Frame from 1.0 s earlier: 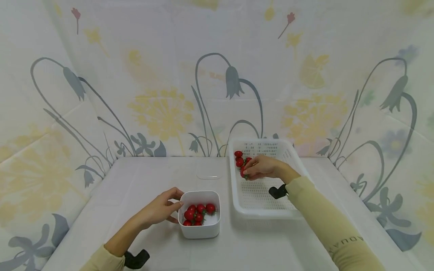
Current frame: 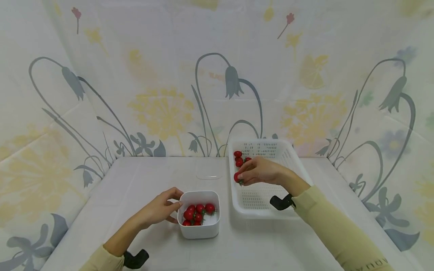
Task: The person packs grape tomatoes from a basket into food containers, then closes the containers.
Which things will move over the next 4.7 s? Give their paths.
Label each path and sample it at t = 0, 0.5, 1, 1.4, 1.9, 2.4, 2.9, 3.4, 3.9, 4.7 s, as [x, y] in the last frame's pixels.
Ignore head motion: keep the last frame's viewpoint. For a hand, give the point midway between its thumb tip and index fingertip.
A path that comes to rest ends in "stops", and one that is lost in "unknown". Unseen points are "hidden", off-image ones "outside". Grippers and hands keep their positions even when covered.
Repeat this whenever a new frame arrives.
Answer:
red grape tomato: [238, 178] [225, 188] [213, 197] [202, 201] [196, 203] stops
right hand: [241, 176] [227, 188] [215, 197] [204, 201] [197, 204] [196, 207] [197, 207] [205, 205] [225, 199] [260, 171]

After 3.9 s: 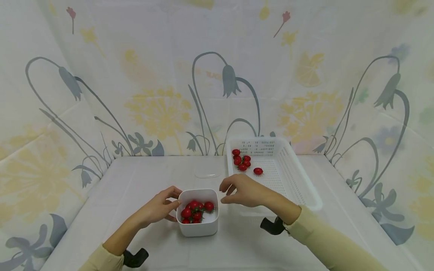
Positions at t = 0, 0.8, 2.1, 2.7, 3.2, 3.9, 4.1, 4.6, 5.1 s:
red grape tomato: [258, 171] [258, 171] [254, 178] [242, 177] [238, 176] [232, 178] [227, 182] [214, 193] [201, 201]
right hand: [223, 197] [257, 169] [256, 179] [244, 177] [241, 176] [234, 179] [230, 183] [216, 193] [202, 204]

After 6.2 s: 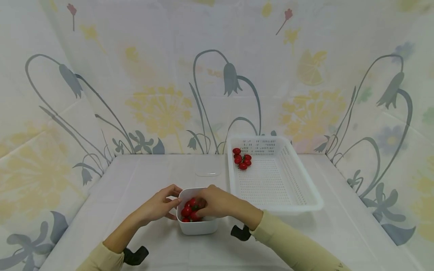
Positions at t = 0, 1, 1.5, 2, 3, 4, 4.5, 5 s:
red grape tomato: [201, 205] [207, 217] stops
right hand: [193, 207] [231, 192] [250, 174] [252, 164] [247, 167] [241, 173] stops

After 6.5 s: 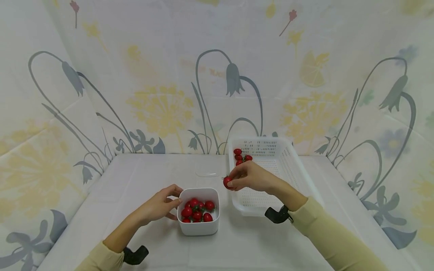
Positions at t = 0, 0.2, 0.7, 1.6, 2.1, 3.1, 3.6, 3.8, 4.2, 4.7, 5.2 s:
red grape tomato: [228, 182] [223, 186] [214, 192] [201, 202] [199, 206] [201, 210] stops
red grape tomato: hidden [248, 163] [248, 163] [248, 163] [248, 163] [248, 163] [248, 163] [248, 163] [248, 164] [249, 174] [251, 173]
right hand: [229, 183] [225, 186] [216, 193] [202, 204] [200, 209] [233, 173] [252, 158] [250, 160] [249, 165] [251, 175] [251, 173]

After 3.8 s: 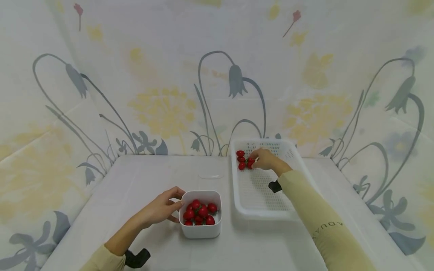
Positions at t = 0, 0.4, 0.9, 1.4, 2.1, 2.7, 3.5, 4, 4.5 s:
red grape tomato: [250, 165] [251, 167] [252, 176] [254, 175] [243, 176] [229, 184] [210, 196] [205, 200] [207, 202]
right hand: [253, 162] [252, 167] [254, 177] [254, 175] [244, 175] [231, 184] [212, 197] [207, 202] [209, 203]

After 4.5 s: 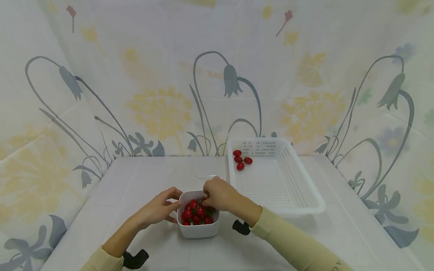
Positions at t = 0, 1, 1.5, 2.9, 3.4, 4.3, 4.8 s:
right hand: [207, 202] [231, 186] [248, 167] [241, 168] stops

